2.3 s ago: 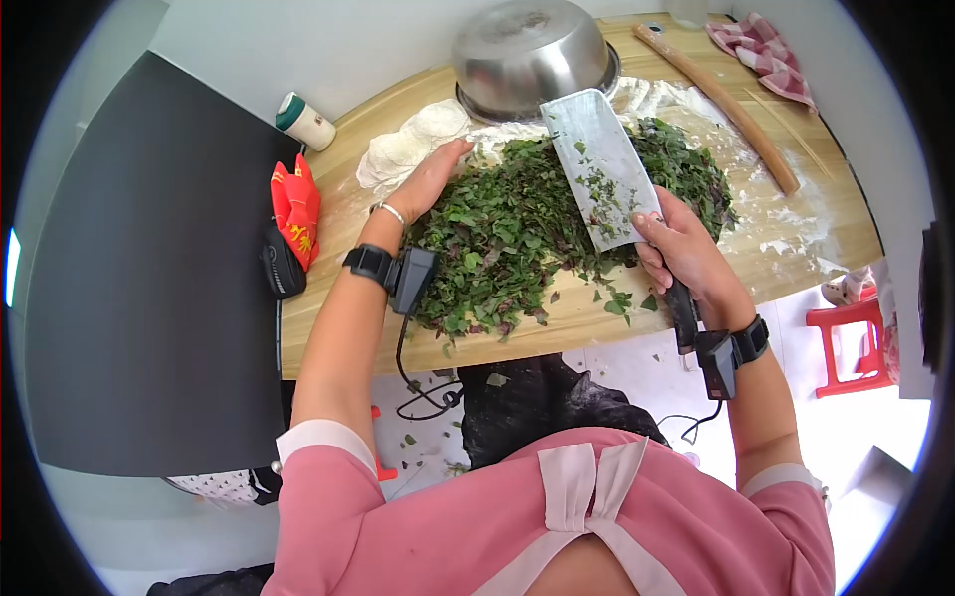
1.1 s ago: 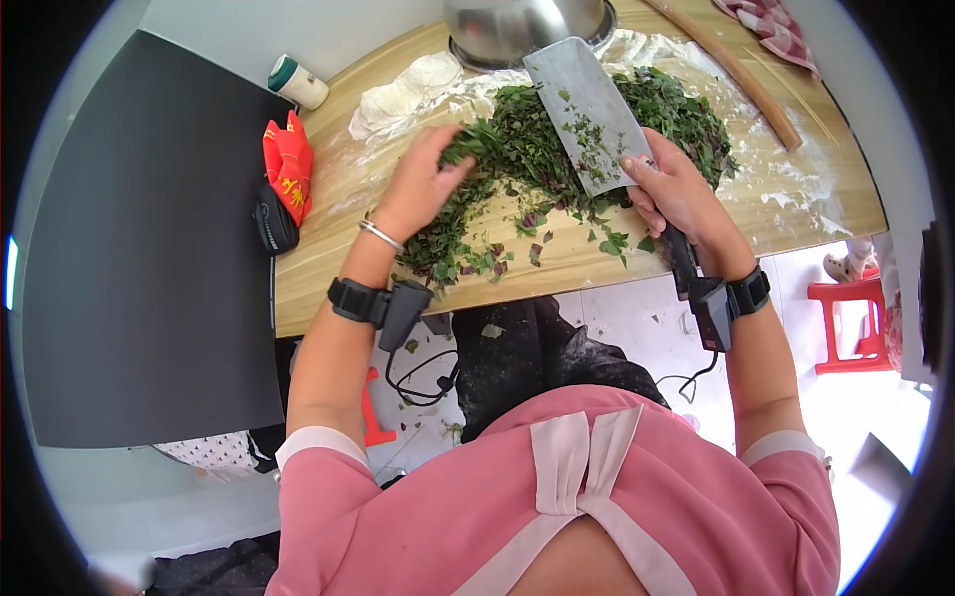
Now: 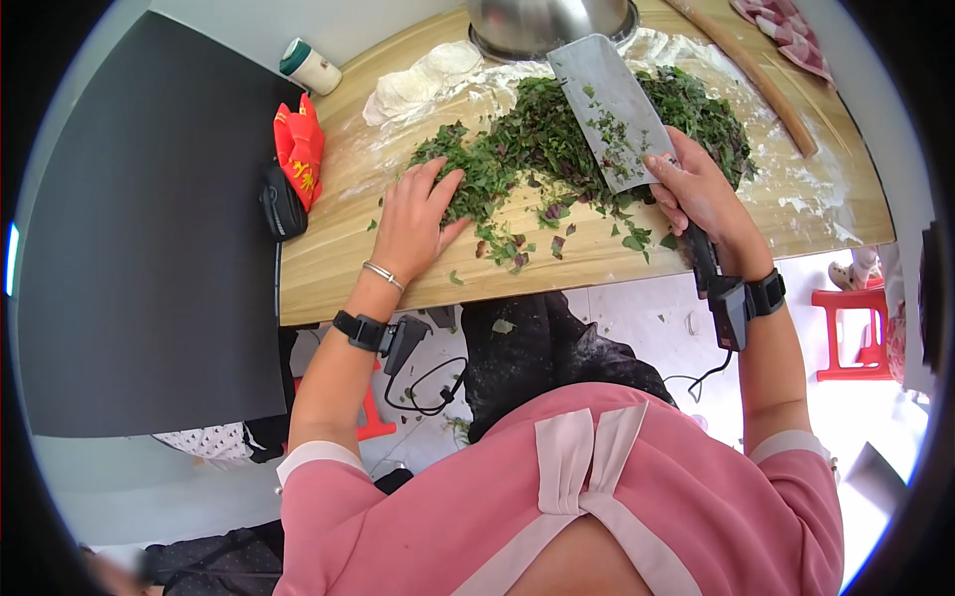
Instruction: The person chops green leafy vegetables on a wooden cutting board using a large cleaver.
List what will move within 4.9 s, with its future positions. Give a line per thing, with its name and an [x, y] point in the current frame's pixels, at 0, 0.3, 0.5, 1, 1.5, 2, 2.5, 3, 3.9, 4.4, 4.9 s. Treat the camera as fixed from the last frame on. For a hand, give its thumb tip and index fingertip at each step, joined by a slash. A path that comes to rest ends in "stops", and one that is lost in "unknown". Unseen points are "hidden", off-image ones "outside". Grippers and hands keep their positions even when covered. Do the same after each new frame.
steel cleaver with black handle: [615, 122] [617, 122] [616, 122] [516, 128] [494, 157] [506, 146] [470, 165] [479, 157] [466, 171] [455, 179] [485, 174]
pile of chopped leafy greens: [560, 152] [561, 148] [561, 144] [563, 157] [520, 144] [531, 156] [524, 135] [535, 138] [523, 149] [529, 150] [538, 145]
left hand: [461, 220]/[456, 169] [473, 182]/[460, 148] [505, 181]/[489, 147] [499, 198]/[488, 169] [496, 203]/[487, 182] [487, 209]/[481, 188] [494, 206]/[485, 185] [478, 219]/[475, 189] [473, 222]/[465, 199] [474, 224]/[467, 202] [488, 212]/[483, 191]
right hand: [646, 157]/[634, 145] [646, 157]/[636, 144] [647, 158]/[635, 144] [585, 151]/[585, 133] [569, 181]/[567, 164] [561, 168]/[569, 153] [544, 186]/[545, 166] [562, 183]/[556, 162] [548, 192]/[543, 171] [527, 212]/[522, 195] [569, 196]/[567, 174]

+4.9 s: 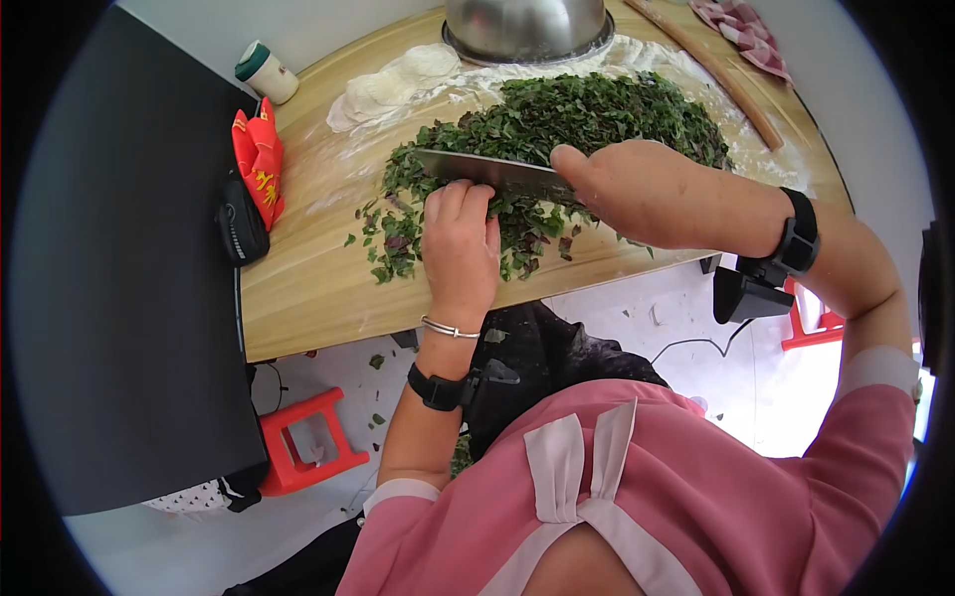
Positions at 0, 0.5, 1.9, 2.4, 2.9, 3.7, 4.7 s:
steel cleaver with black handle: [500, 174] [461, 173] [482, 193] [480, 173] [450, 201] [471, 189] [483, 201]
left hand: [491, 217]/[489, 193] [488, 221]/[487, 200] [476, 235]/[476, 211] [478, 228]/[477, 214] [477, 229]/[477, 219] [473, 249]/[474, 232] [469, 242]/[474, 223]
right hand: [588, 196]/[587, 173] [547, 202]/[539, 185] [565, 209]/[565, 188] [563, 199]/[558, 176] [544, 228]/[527, 202] [556, 218]/[550, 199] [575, 216]/[565, 192]

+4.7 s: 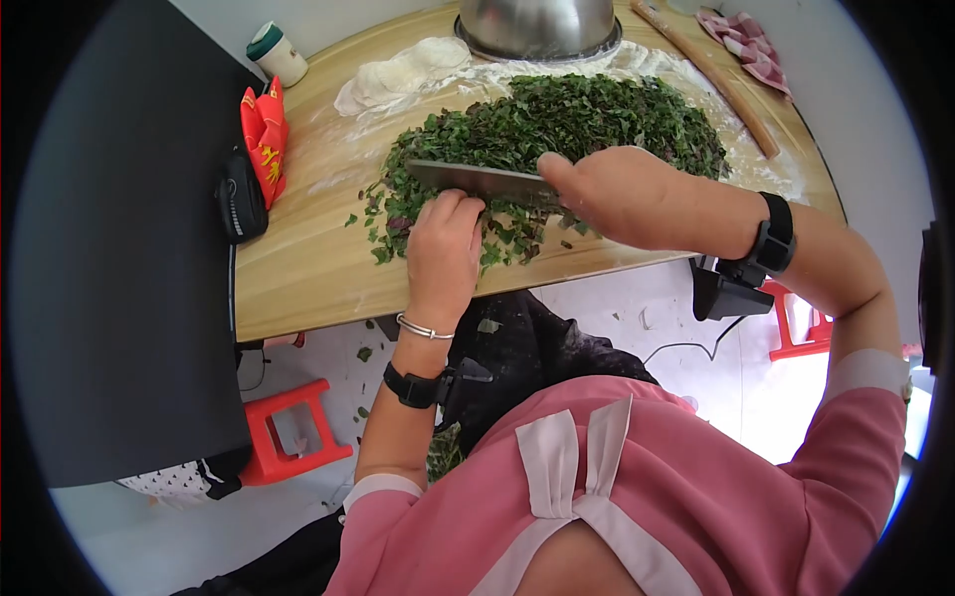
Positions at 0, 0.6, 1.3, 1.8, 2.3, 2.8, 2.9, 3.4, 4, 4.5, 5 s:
steel cleaver with black handle: [489, 183] [491, 185] [490, 200] [486, 189] [515, 162] [604, 132] stops
pile of chopped leafy greens: [546, 143] [537, 144] [532, 147] [531, 148] [537, 153] [544, 164] [546, 160] [547, 155] [537, 161] [551, 158] [547, 162]
left hand: [472, 225]/[478, 206] [470, 229]/[470, 214] [467, 231]/[466, 220] [460, 233]/[458, 224] [438, 230]/[435, 211] [455, 235]/[442, 207] [449, 236]/[450, 209] [444, 121]/[453, 109] [357, 175]/[367, 175] [432, 151]/[445, 138] [404, 165]/[409, 151]
right hand: [578, 203]/[570, 179] [576, 205]/[568, 183] [588, 217]/[579, 200] [564, 211]/[564, 190] [574, 199]/[569, 173] [634, 171]/[621, 157] stops

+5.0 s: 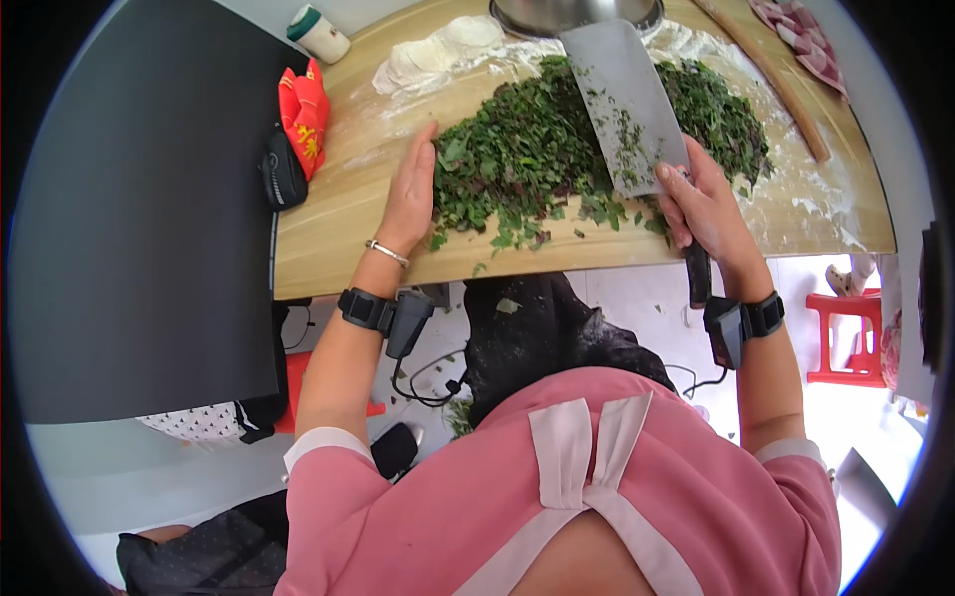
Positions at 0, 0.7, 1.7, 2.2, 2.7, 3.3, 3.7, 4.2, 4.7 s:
steel cleaver with black handle: [628, 116] [670, 110] [721, 102] [719, 100] [712, 95] [656, 85] [456, 142] [442, 166] [443, 170]
pile of chopped leafy greens: [570, 146] [602, 136] [606, 128] [602, 127] [590, 128] [581, 129] [574, 118] [548, 119] [554, 123]
left hand: [421, 147]/[432, 132] [546, 215]/[550, 136] [485, 149]/[485, 139] [484, 198]/[469, 162] [457, 172]/[442, 145] [446, 170]/[445, 164] [444, 184]/[440, 175] [442, 188]/[438, 183] [440, 196]/[435, 189]
right hand: [659, 167]/[650, 147] [682, 158]/[674, 143] [721, 145]/[717, 144] [718, 143]/[718, 145] [714, 141]/[716, 149] [676, 140]/[672, 120] [545, 167]/[533, 145] [513, 189]/[507, 164] [537, 189]/[524, 168]

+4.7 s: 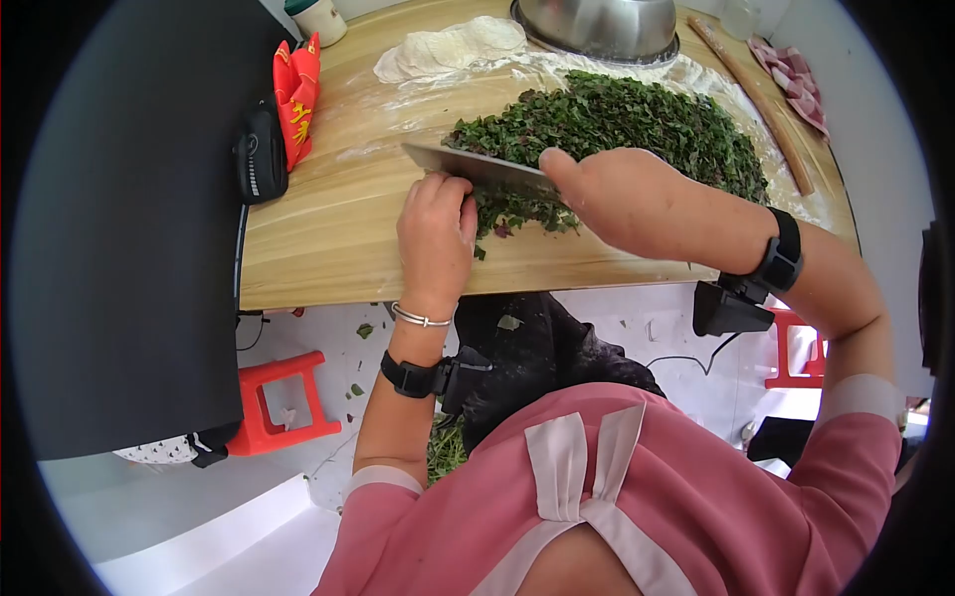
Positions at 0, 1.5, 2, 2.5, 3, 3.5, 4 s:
steel cleaver with black handle: [486, 171] [494, 185] [488, 175] [483, 199] [498, 181] [467, 201] [475, 215]
left hand: [469, 201]/[466, 192] [464, 210]/[462, 203] [463, 217]/[462, 213] [460, 219]/[461, 213] [463, 230]/[461, 212] [458, 229]/[458, 221] [454, 233]/[453, 225]
right hand: [589, 204]/[579, 181] [585, 214]/[581, 192] [563, 206]/[558, 186] [571, 233]/[563, 212] [582, 216]/[582, 193] [557, 227]/[550, 207] [575, 239]/[558, 217]

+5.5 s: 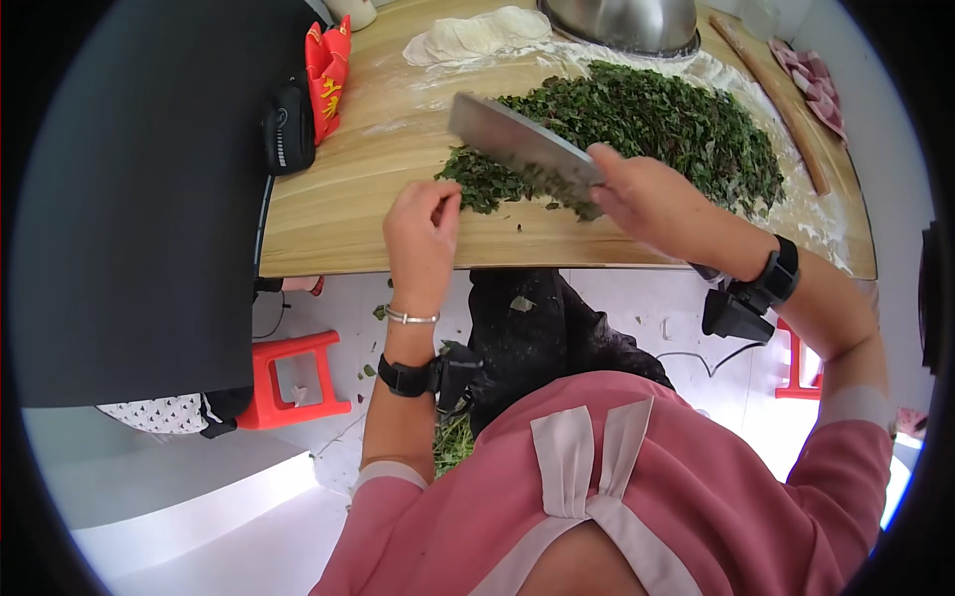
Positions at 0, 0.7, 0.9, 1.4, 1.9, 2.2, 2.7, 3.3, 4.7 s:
steel cleaver with black handle: [530, 152] [545, 146] [538, 148] [518, 183] [519, 179] [505, 182] [772, 145] [798, 149] [771, 136]
pile of chopped leafy greens: [627, 134] [638, 133] [636, 133] [625, 134] [624, 134] [627, 134] [654, 138] [666, 134] [639, 151]
left hand: [456, 199]/[451, 188] [481, 191]/[472, 176] [474, 195]/[462, 175] [482, 197]/[475, 192] [470, 205]/[469, 200] [469, 201]/[467, 196] [522, 160]/[516, 152] [670, 77]/[625, 68] [674, 169]/[676, 128]
right hand: [598, 203]/[595, 179] [618, 192]/[623, 171] [611, 194]/[616, 171] [601, 213]/[599, 192] [601, 208]/[598, 185] [585, 215]/[582, 195] [783, 182]/[773, 168] [820, 190]/[810, 170] [796, 180]/[788, 164]

